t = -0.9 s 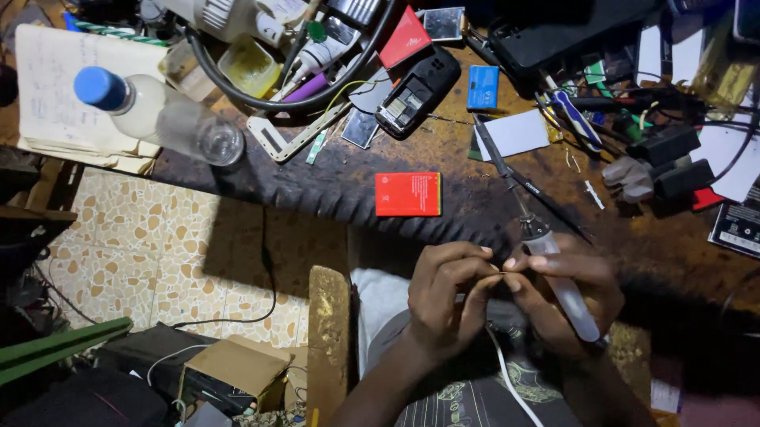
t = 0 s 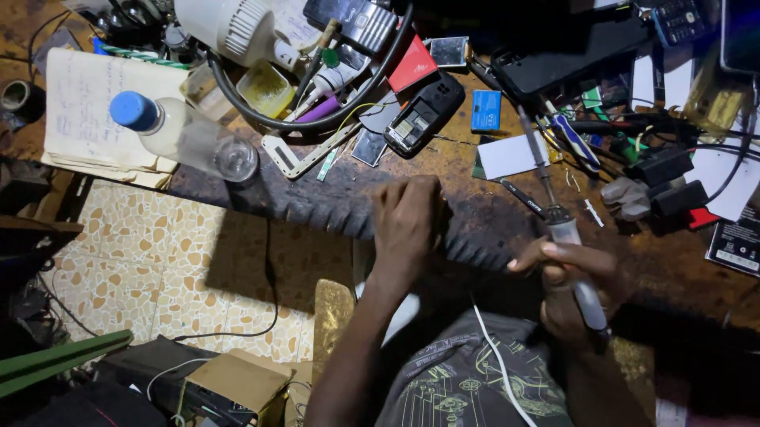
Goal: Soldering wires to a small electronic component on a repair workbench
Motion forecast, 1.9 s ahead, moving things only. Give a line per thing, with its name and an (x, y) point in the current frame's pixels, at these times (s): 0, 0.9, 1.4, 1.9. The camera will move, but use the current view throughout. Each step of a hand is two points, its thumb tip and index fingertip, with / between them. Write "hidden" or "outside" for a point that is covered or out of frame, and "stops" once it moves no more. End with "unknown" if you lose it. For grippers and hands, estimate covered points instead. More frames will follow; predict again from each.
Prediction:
soldering iron with white handle: (563, 228) (528, 210) (538, 205) (540, 202)
left hand: (436, 205)/(436, 194) (459, 178)/(468, 184) (454, 201)/(459, 208) (478, 228)/(481, 231)
right hand: (550, 273)/(560, 251) (467, 249)/(508, 237) (489, 239)/(521, 229) (497, 235)/(526, 229)

